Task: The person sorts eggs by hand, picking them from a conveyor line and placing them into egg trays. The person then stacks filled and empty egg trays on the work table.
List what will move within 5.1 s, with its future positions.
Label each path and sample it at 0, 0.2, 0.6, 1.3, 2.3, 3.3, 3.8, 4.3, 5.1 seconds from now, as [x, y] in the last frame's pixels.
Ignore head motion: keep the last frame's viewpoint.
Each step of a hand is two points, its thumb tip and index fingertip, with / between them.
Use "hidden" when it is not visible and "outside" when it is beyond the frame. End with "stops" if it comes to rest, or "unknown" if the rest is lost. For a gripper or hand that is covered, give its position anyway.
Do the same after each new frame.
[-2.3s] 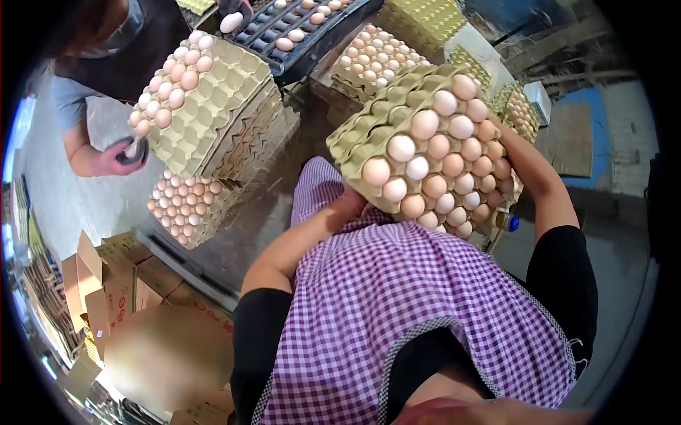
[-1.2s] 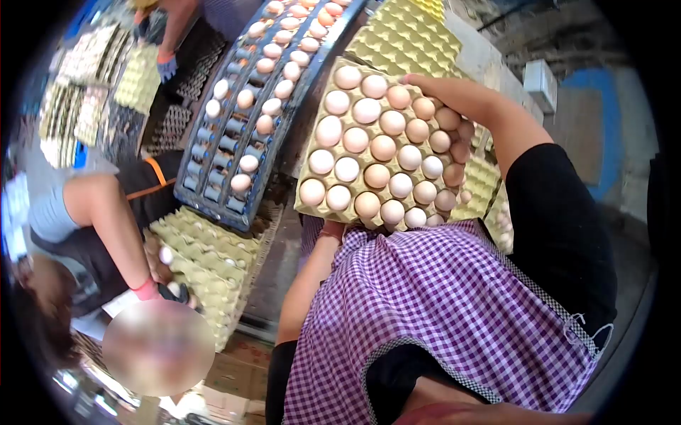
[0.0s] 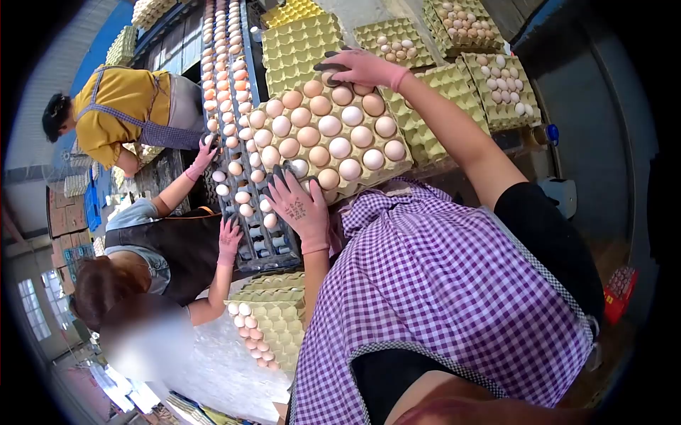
stack of cardboard egg trays: [325, 136] [317, 157] stops
light brown egg: [332, 78] [341, 57] [393, 65] [423, 108] hidden hidden hidden hidden hidden
light brown egg: [292, 99] [292, 99] [292, 99] [292, 99] [292, 99] [279, 130] [275, 143] [288, 132] [340, 149]
white egg: [362, 83] [346, 82] stops
brown egg: [301, 117] [301, 117] [301, 117] [301, 117] [301, 117] [301, 117] hidden hidden [230, 248]
left hand: [312, 179]/[284, 171] [309, 183]/[283, 176] [299, 188]/[275, 181] [294, 200]/[271, 192] [282, 166]/[260, 154] [255, 210]/[245, 199] [291, 169]/[284, 169] [277, 184]/[264, 185] [244, 246]/[234, 227]
right hand: [332, 77]/[320, 62] [352, 46]/[336, 42] [394, 60]/[380, 52] [412, 98]/[413, 80] [342, 151]/[334, 132] [287, 145]/[273, 131] [275, 142]/[264, 132] [291, 126]/[274, 116] [316, 135]/[303, 135]

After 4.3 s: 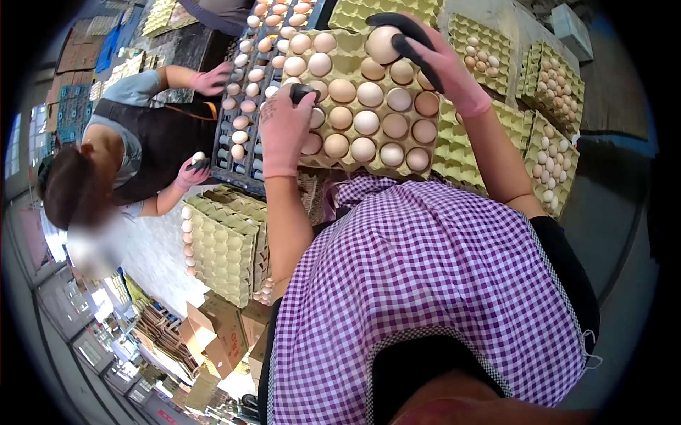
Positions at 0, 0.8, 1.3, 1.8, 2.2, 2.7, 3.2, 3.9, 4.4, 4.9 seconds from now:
light brown egg: [383, 45] [426, 92] [424, 89] [423, 86] [448, 112] [441, 112] hidden hidden hidden hidden
white egg: [431, 43] [431, 43] [431, 43] [431, 43] [431, 43] [431, 43] [431, 43] [395, 30] [457, 63] [441, 102]
light brown egg: [316, 91] [316, 91] [354, 74] [400, 56] [435, 82] [428, 83] hidden hidden hidden hidden
white egg: [366, 122] [366, 122] [366, 122] [366, 122] [366, 122] [342, 82] [267, 88] [270, 101] [420, 104] hidden
left hand: [319, 92]/[299, 88] [248, 142]/[245, 116] [251, 114]/[250, 103] [252, 89]/[251, 74] [337, 105]/[329, 88] [333, 85]/[325, 70] [262, 95]/[267, 81] [295, 120]/[259, 90] [411, 103]/[404, 92] [419, 101]/[411, 88]
right hand: [399, 40]/[378, 22] [415, 64]/[395, 56] [322, 88]/[312, 71] [415, 61]/[394, 42] [452, 79]/[436, 71] [445, 80]/[428, 68] [382, 105]/[371, 82] [400, 29]/[397, 17] [467, 67]/[458, 62] [447, 97]/[450, 87]

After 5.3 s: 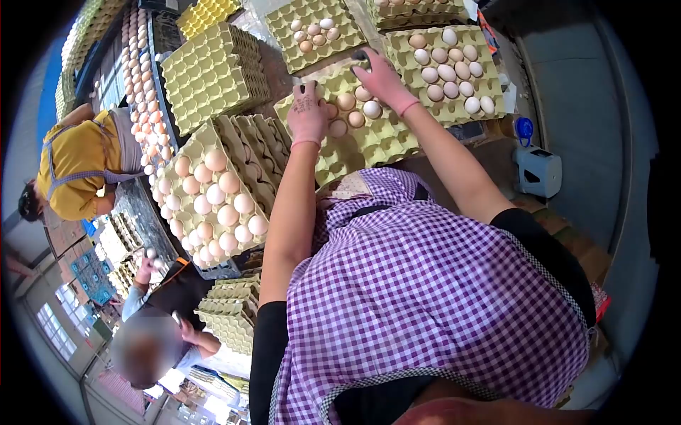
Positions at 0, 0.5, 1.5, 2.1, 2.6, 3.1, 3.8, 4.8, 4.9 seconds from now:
pale pink egg: [168, 200] [168, 200] [168, 200] [184, 161] hidden hidden hidden hidden hidden
pale pink egg: [175, 187] [175, 187] [175, 187] [175, 187] [193, 155] hidden hidden hidden hidden
brown egg: hidden hidden [196, 156] [179, 162] hidden hidden hidden hidden hidden
pale pink egg: [191, 171] [191, 171] [191, 171] [191, 171] [202, 162] hidden hidden hidden hidden
pale pink egg: [198, 173] [198, 173] [198, 173] [198, 173] [198, 173] [214, 176] [204, 181] hidden hidden
brown egg: [217, 150] [217, 150] [217, 150] [217, 150] [217, 150] [236, 158] [197, 165] hidden hidden
left hand: [325, 102]/[314, 85] [321, 84]/[312, 74] [199, 206]/[187, 190] [180, 159]/[174, 148] [204, 167]/[195, 152] [218, 175]/[204, 155] [209, 181]/[198, 181] [192, 227]/[176, 227] [195, 206]/[175, 193]
right hand: [353, 74]/[357, 58] [377, 81]/[382, 64] [216, 116]/[203, 92] [187, 117]/[189, 114] [209, 134]/[210, 116] [238, 143]/[226, 127] [201, 162]/[194, 147] [299, 53]/[304, 34] [282, 92]/[280, 63]

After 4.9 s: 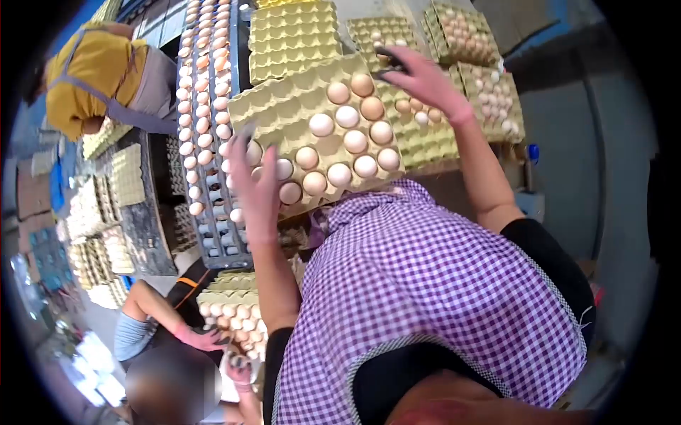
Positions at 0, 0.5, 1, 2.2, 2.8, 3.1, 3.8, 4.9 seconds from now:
light brown egg: [338, 92] [338, 92] [324, 92] hidden hidden hidden hidden hidden
brown egg: [362, 85] [395, 77] [404, 117] hidden hidden hidden hidden hidden
white egg: [321, 124] hidden hidden [272, 111] hidden hidden hidden hidden
white egg: [347, 117] [347, 117] [347, 117] [347, 117] [239, 182] [242, 178] hidden hidden
brown egg: [308, 158] [308, 158] [308, 158] [308, 158] [308, 158] [308, 158] [308, 158] [311, 121]
cream egg: [355, 141] [355, 141] [355, 141] [332, 140] [249, 169] hidden hidden hidden
left hand: [268, 150]/[246, 133] [324, 98]/[314, 77] [320, 99]/[308, 78] [289, 118]/[279, 100] [257, 183]/[235, 170] [257, 171]/[234, 167] [246, 191]/[230, 181] [203, 148]/[214, 138]
right hand: [384, 71]/[381, 52] [410, 71]/[395, 62] [404, 120]/[406, 104] [343, 148]/[341, 124] [277, 149]/[263, 124] [249, 153]/[256, 140] [270, 82]/[259, 62] [317, 123]/[303, 109]

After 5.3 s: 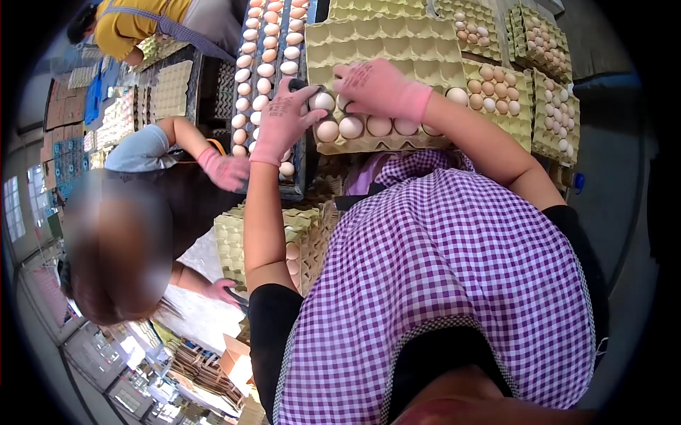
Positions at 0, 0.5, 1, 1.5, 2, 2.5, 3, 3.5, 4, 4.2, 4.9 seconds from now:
pale pink egg: [322, 103] [291, 131] hidden hidden hidden hidden hidden hidden hidden hidden hidden
white egg: [346, 102] [349, 98] [350, 119] [355, 124] [353, 118] [448, 42] [419, 56] [399, 61] [388, 60] stops
light brown egg: [328, 131] [328, 131] [264, 155] hidden hidden hidden hidden hidden hidden hidden hidden
pale pink egg: [351, 127] [351, 127] [357, 137] [357, 146] [350, 144] [463, 31] [405, 56] [379, 53] stops
pale pink egg: [390, 115] [390, 115] [390, 115] [390, 115] [390, 115] [390, 115] [383, 106] [367, 110] [351, 114] [346, 115] hidden
long brown egg: hidden hidden hidden hidden hidden [465, 67] hidden hidden hidden [422, 49] [422, 49]
left hand: [320, 111]/[309, 87] [318, 151]/[308, 126] [278, 157]/[257, 153] [270, 172]/[256, 175] [285, 156]/[271, 158] [343, 124]/[320, 108] [367, 132]/[357, 107] [354, 120]/[339, 99] [332, 117]/[322, 107] [318, 112]/[316, 100] [357, 112]/[327, 79]
right hand: [354, 106]/[353, 87] [360, 119]/[344, 97] [371, 140]/[360, 117] [376, 145]/[363, 121] [372, 141]/[360, 117] [475, 37]/[444, 27] [414, 62]/[406, 40] [391, 73]/[394, 44] [386, 91]/[380, 55] [365, 130]/[349, 104] [450, 103]/[447, 78]

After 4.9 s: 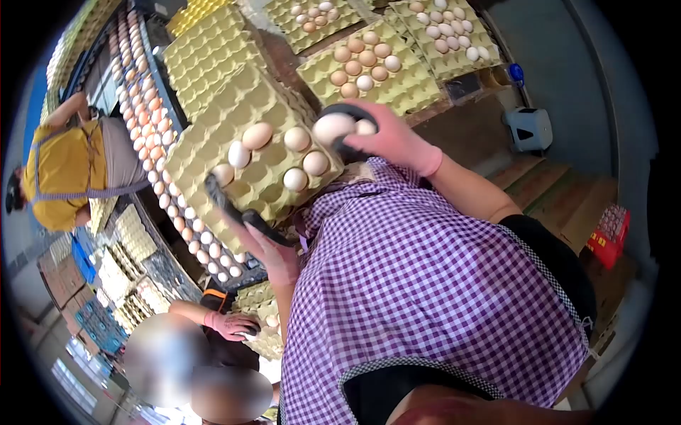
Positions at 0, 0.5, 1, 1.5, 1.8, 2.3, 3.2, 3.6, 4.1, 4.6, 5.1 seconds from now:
white egg: [239, 154] [239, 154] [239, 154] [239, 154] [239, 154] [239, 154] [303, 163] [260, 158] [238, 174] [235, 168] [204, 257]
cream egg: [297, 139] [297, 139] [310, 133] [363, 141] hidden hidden hidden hidden hidden hidden hidden
pale pink egg: [222, 174] [222, 174] [222, 174] [222, 174] [222, 174] [226, 178] [254, 181] hidden hidden hidden hidden
white egg: [296, 180] [296, 180] [296, 180] [309, 177] [200, 221] hidden hidden hidden hidden hidden hidden
long brown egg: [256, 135] [256, 135] [256, 135] [256, 135] [256, 135] [256, 135] [346, 147] [303, 212] [290, 212] [292, 212] [269, 204]
left hand: [250, 210]/[215, 186] [249, 188]/[219, 185] [263, 166]/[230, 156] [336, 176]/[324, 151] [225, 184]/[226, 163] [255, 167]/[226, 144] [315, 175]/[293, 145] [275, 165]/[251, 141] [252, 177]/[234, 149] [248, 173]/[230, 146] [218, 249]/[198, 244]
right hand: [341, 141]/[332, 111] [404, 79]/[413, 65] [336, 137]/[325, 109] [373, 108]/[362, 105] [357, 161]/[350, 137] [338, 103]/[322, 91] [358, 111]/[339, 91] [329, 174]/[307, 151] [318, 175]/[298, 153] [320, 173]/[300, 153] [302, 162]/[279, 145]

